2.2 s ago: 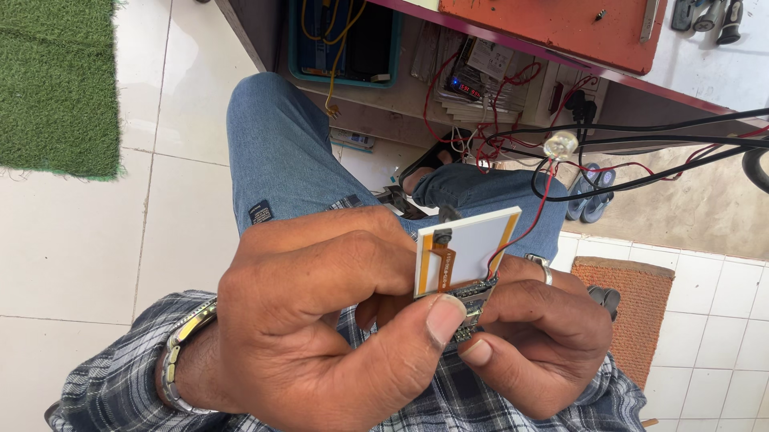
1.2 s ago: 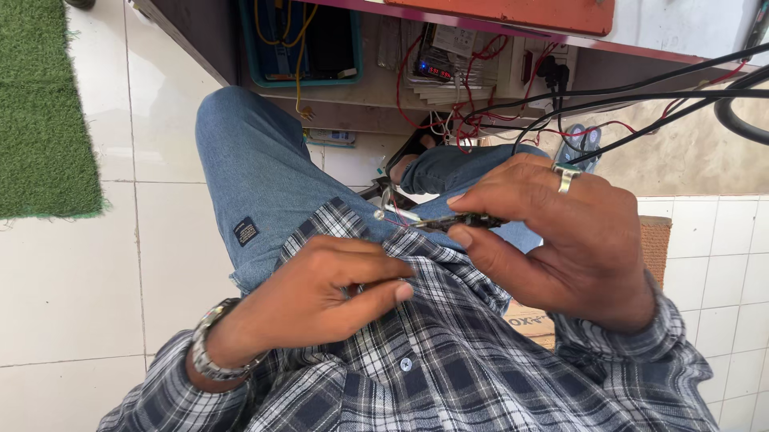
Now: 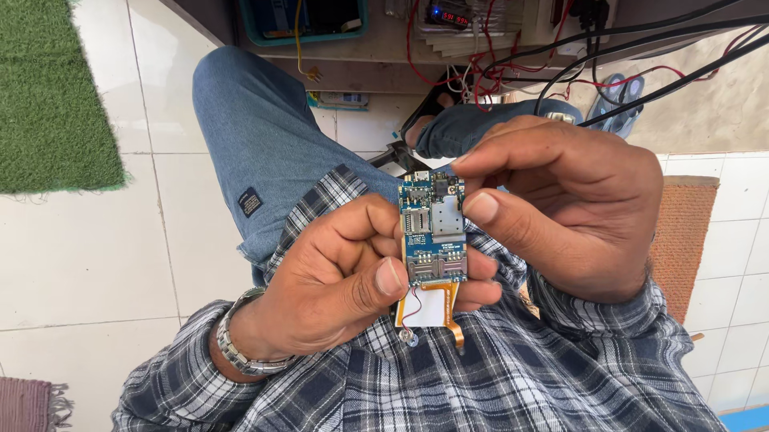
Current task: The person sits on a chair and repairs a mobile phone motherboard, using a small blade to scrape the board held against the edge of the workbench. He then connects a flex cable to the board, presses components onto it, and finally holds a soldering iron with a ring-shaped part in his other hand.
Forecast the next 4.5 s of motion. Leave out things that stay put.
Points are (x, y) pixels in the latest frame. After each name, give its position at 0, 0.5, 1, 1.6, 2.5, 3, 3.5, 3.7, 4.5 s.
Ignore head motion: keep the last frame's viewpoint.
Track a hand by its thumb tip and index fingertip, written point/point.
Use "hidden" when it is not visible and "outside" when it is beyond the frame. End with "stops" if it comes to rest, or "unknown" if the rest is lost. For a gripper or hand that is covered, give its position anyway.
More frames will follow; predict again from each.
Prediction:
phone motherboard with white display and orange flex cable: (433, 246) (445, 245) (443, 245) (447, 243) (460, 91) outside outside outside outside
left hand: (386, 260)/(429, 239) (391, 275)/(434, 258) (393, 269)/(427, 269) (397, 270)/(417, 268) (439, 121)/(450, 118) outside outside outside outside
right hand: (481, 195)/(471, 155) (496, 198)/(498, 170) (493, 196)/(497, 169) (502, 201)/(508, 172) (475, 140)/(464, 141) (645, 39)/(630, 44) outside/(615, 2) outside outside

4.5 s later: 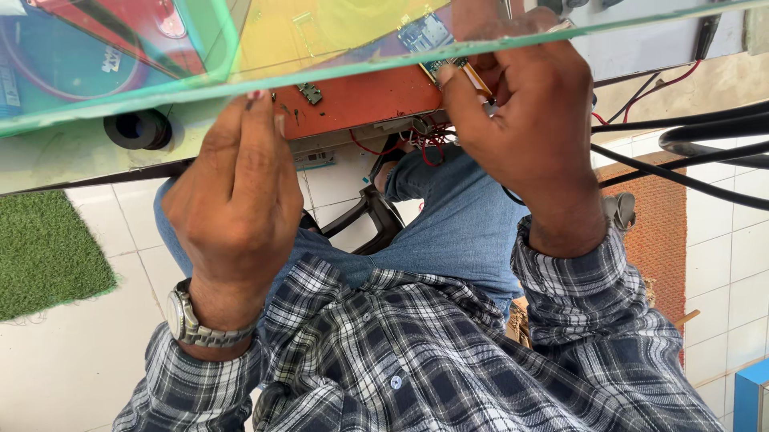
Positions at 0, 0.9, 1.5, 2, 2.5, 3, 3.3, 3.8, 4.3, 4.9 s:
phone motherboard with white display and orange flex cable: (437, 50) (395, 94) (411, 90) (411, 90) (411, 90) (415, 89) (413, 83) (415, 79) (412, 88) (412, 88)
small dark oval speaker: hidden hidden hidden hidden hidden hidden (432, 149) (479, 72) stops
left hand: (274, 120)/(263, 90) (338, 251)/(327, 216) (349, 216)/(348, 197) (275, 237)/(281, 214) (289, 262)/(287, 241) (386, 145)/(401, 109) (389, 133)/(404, 99) (393, 132)/(403, 98) (390, 140)/(403, 120) (342, 279)/(327, 282)
right hand: (453, 74)/(472, 62) (422, 120)/(407, 67) (455, 302)/(451, 286) (642, 173)/(634, 165) (499, 240)/(495, 221) (418, 138)/(410, 119) (441, 151)/(441, 141) (484, 68)/(496, 45) (456, 301)/(450, 289) (672, 15)/outside

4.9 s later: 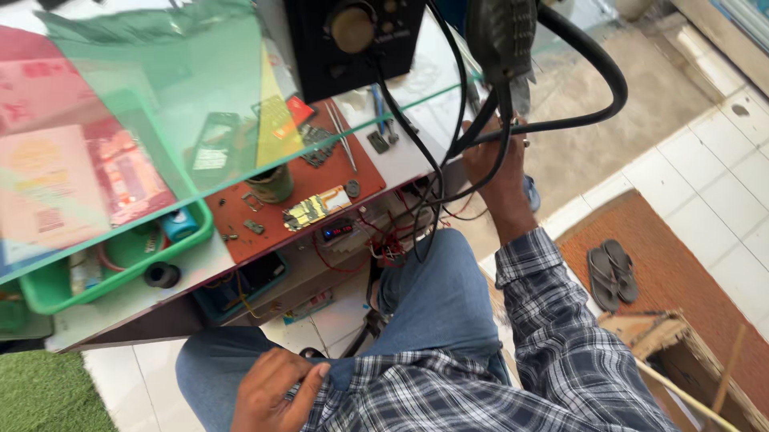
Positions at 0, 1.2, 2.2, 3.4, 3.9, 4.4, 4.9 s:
dark ring-shaped spool: (162, 275) (162, 275) (198, 300) (308, 363) (251, 260) (272, 259) (307, 328)
soldering iron with red wire: hidden (648, 278) (586, 275) (398, 311) (411, 251) (396, 237) (444, 297)
left hand: (325, 367)/(312, 373) (359, 390)/(352, 390) (224, 300)/(186, 290) (334, 383)/(313, 343) (280, 277)/(241, 247) (296, 272)/(261, 247) (336, 345)/(301, 314)
right hand: (468, 123)/(483, 100) (638, 289)/(632, 284) (620, 274)/(592, 281) (392, 356)/(385, 325) (402, 270)/(412, 242) (393, 256)/(396, 224) (455, 304)/(444, 295)

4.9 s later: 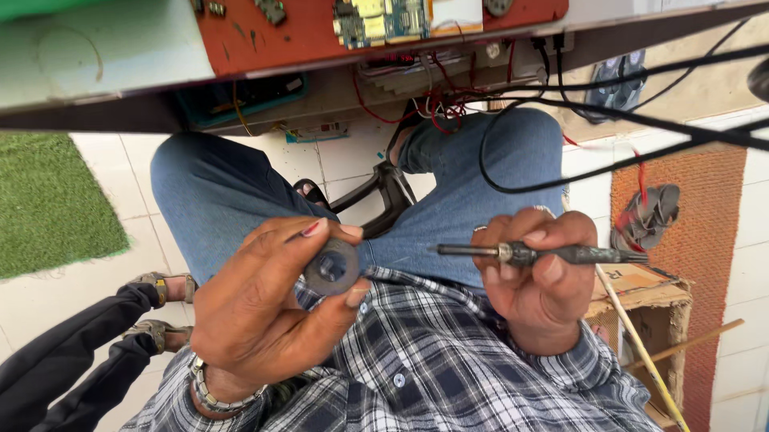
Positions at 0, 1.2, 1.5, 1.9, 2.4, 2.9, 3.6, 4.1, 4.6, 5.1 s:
dark ring-shaped spool: (332, 266) (358, 412) (366, 398) (370, 387) (372, 377) (374, 372) (376, 368) (378, 368) (378, 363) (365, 346)
soldering iron with red wire: (541, 253) (549, 317) (542, 310) (539, 309) (540, 309) (538, 306) (536, 304) stops
left hand: (364, 277)/(322, 219) (398, 411)/(363, 369) (402, 400)/(373, 358) (403, 390)/(374, 348) (405, 384)/(378, 340) (406, 378)/(377, 336) (406, 377)/(380, 331) (409, 374)/(379, 330) (408, 374)/(382, 327) (392, 343)/(363, 299)
right hand: (551, 270)/(537, 246) (581, 312)/(556, 308) (576, 300)/(555, 305) (573, 301)/(553, 305) (573, 299)/(553, 304) (570, 297)/(551, 302) (568, 294)/(551, 300) (567, 293)/(548, 298) stops

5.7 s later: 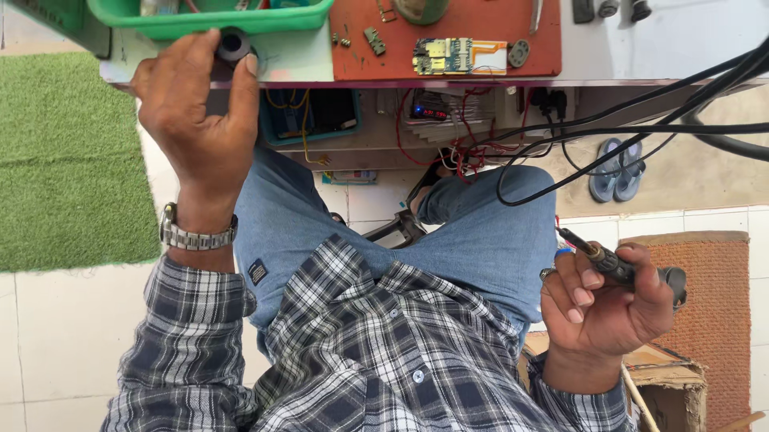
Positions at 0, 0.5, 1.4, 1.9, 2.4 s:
soldering iron with red wire: (619, 266) (678, 276) (365, 222) (349, 199) (351, 209)
left hand: (245, 66)/(216, 34) (221, 109)/(201, 89) (389, 230)/(388, 201) (373, 203)/(376, 182) (373, 217)/(376, 197)
right hand: (651, 277)/(627, 265) (716, 295)/(691, 282) (399, 242)/(397, 235) (510, 332)/(504, 328) (520, 304)/(506, 288)

